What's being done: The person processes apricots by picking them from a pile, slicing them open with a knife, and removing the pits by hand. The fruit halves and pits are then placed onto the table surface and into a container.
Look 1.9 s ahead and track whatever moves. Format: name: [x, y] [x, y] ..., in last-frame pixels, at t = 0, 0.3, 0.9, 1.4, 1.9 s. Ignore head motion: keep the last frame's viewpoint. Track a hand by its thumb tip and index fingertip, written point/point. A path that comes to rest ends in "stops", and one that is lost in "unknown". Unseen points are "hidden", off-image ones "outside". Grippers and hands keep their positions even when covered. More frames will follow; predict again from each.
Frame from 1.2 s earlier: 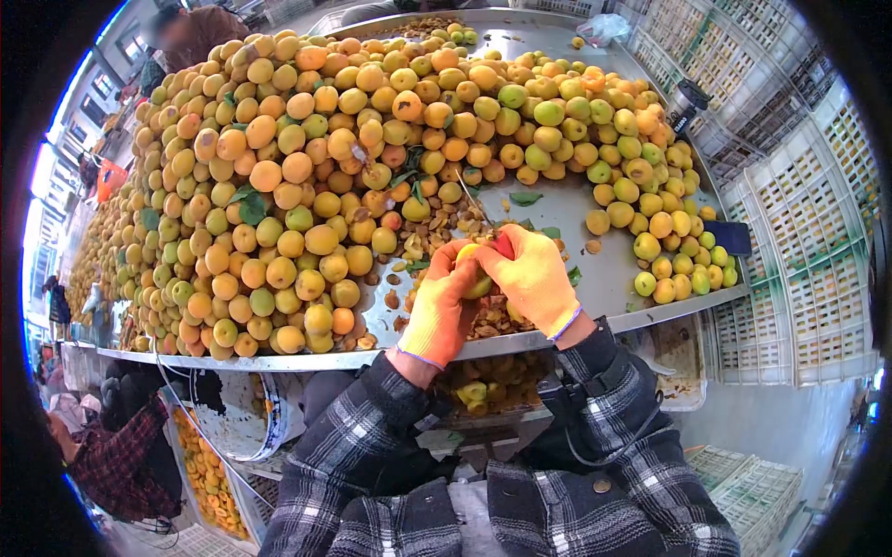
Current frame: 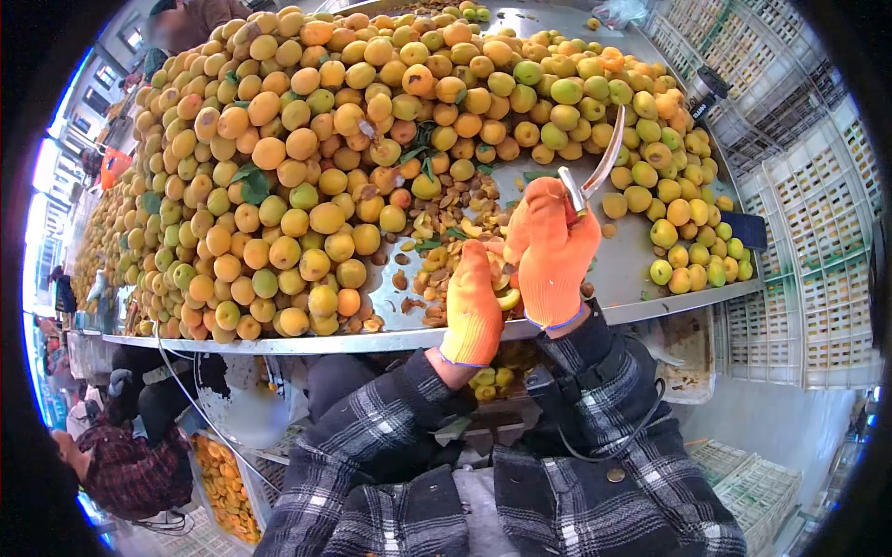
curved-blade knife: [587, 189] [611, 173] [553, 182] [515, 190] [575, 157]
yellow apricot: [502, 283] [500, 270] hidden hidden [481, 260]
left hand: [469, 241]/[502, 245] [472, 232]/[507, 247] [478, 238]/[495, 221] [464, 225]/[475, 212] [456, 227]/[485, 232]
right hand: [541, 188]/[523, 193] [567, 171]/[548, 177] [504, 221]/[510, 216] [500, 216]/[499, 215] [543, 159]/[553, 214]

